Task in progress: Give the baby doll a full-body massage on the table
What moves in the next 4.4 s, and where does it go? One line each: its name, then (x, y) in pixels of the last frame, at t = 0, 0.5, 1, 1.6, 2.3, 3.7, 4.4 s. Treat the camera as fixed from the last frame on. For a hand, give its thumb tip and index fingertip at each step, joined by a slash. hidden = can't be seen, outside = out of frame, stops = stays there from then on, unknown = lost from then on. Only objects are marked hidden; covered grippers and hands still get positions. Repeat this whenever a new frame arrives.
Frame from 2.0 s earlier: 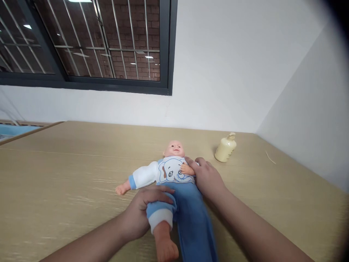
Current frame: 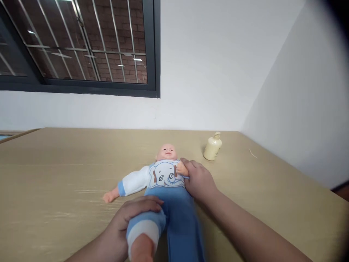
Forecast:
right hand: (189, 175)/(182, 160) (195, 164)/(194, 161) (195, 166)/(196, 163) (185, 176)/(175, 162) (193, 167)/(192, 161) (182, 175)/(180, 173) (192, 162)/(191, 160)

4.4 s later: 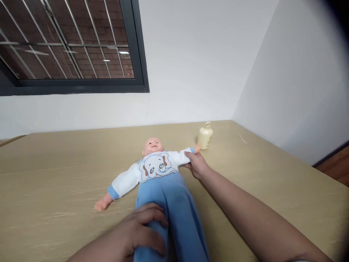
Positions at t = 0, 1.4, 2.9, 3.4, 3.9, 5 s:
baby doll in blue overalls: (160, 183) (161, 185) (158, 193) stops
left hand: outside/(168, 260) (154, 211)/(164, 207) (151, 233)/(158, 224) (150, 230)/(157, 221) outside (160, 234)/(167, 224)
right hand: (184, 154)/(183, 152) (177, 165)/(167, 155) (176, 172)/(175, 167) (179, 173)/(175, 168) (186, 160)/(182, 155) (178, 173)/(172, 168)

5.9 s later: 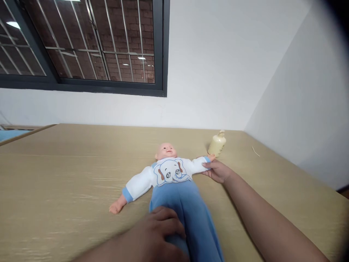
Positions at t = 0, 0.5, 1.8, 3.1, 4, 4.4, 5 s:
baby doll in blue overalls: (173, 190) (170, 190) (168, 186) (165, 190) (167, 195) stops
left hand: outside (168, 241)/(175, 228) (149, 171)/(146, 162) (150, 176)/(147, 173) (143, 170)/(140, 172) (149, 175)/(147, 174) (148, 174)/(147, 176)

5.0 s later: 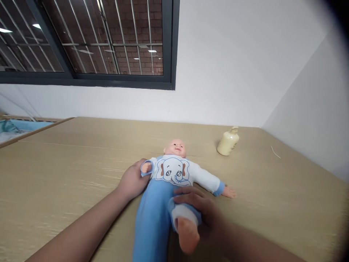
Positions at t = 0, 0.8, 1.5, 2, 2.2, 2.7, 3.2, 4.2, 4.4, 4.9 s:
left hand: (152, 169)/(151, 170) (151, 167)/(149, 169) (154, 171)/(150, 171) (152, 168)/(149, 170) (148, 163)/(145, 164) (147, 164)/(145, 164) (152, 169)/(150, 170) (148, 165)/(144, 167) (148, 166)/(144, 168) (155, 169)/(150, 171)
right hand: (179, 225)/(175, 204) outside (197, 208)/(177, 189) (181, 241)/(174, 220) outside/(163, 252) outside/(161, 248) (178, 215)/(176, 198) outside outside (188, 208)/(183, 195)

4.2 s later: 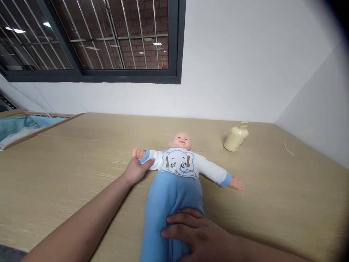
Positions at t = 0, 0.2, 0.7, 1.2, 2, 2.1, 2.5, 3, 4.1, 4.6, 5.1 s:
left hand: (154, 159)/(150, 160) (153, 159)/(150, 161) (160, 163)/(155, 165) (155, 161)/(153, 162) (153, 158)/(152, 159) (155, 160)/(153, 161) (160, 167)/(155, 166) (152, 159)/(149, 162) (160, 165)/(154, 167) (157, 163)/(154, 165) (146, 152)/(142, 149)
right hand: outside/(167, 251) outside/(169, 259) (193, 200)/(188, 188) (189, 236)/(183, 211) (185, 261)/(177, 241) (189, 247)/(184, 215) (192, 199)/(186, 188) outside/(177, 247) (195, 199)/(187, 182) (191, 229)/(183, 208) (179, 254)/(169, 239)

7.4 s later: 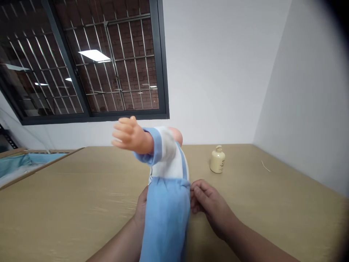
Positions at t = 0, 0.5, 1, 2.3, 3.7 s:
baby doll in blue overalls: (168, 188) (173, 196) (174, 193) (175, 201) (173, 201)
right hand: (195, 186)/(191, 196) (190, 193)/(182, 183) (187, 195)/(189, 189) (186, 201)/(192, 198) (181, 215)/(175, 208)

